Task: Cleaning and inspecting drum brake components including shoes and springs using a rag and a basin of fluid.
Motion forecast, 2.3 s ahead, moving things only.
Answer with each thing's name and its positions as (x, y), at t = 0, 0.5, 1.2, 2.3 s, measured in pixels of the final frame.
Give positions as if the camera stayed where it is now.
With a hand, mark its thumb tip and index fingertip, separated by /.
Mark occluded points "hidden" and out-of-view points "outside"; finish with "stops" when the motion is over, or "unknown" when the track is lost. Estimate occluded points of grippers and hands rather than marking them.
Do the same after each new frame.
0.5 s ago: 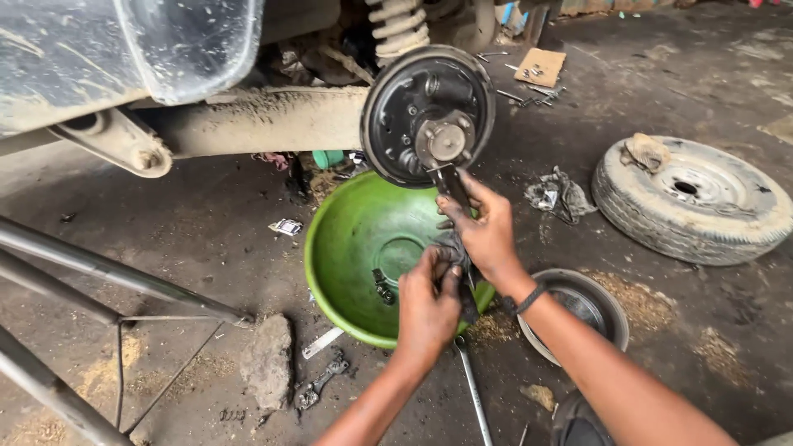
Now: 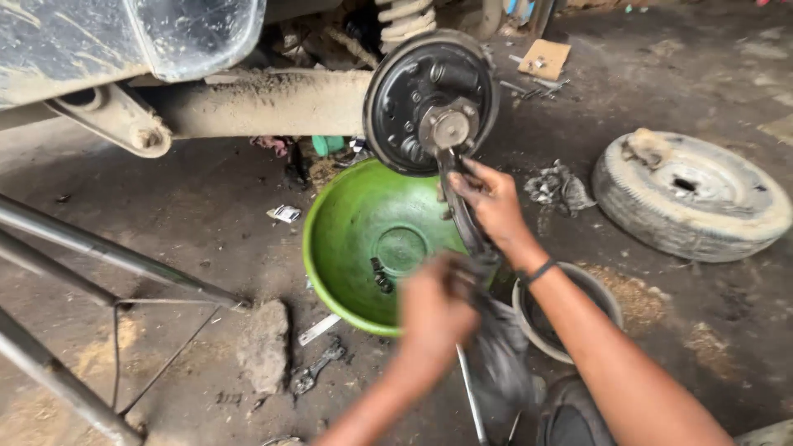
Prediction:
curved dark brake shoe: (458, 208) (463, 201) (440, 236) hidden
dark gray greasy rag: (493, 332) (457, 227) (432, 292) (489, 238)
left hand: (455, 282)/(467, 266) (461, 242)/(459, 221) (437, 271)/(446, 272) (493, 262)/(494, 223)
right hand: (453, 180)/(446, 169) (468, 189)/(454, 172) (448, 220)/(432, 221) (477, 189)/(473, 200)

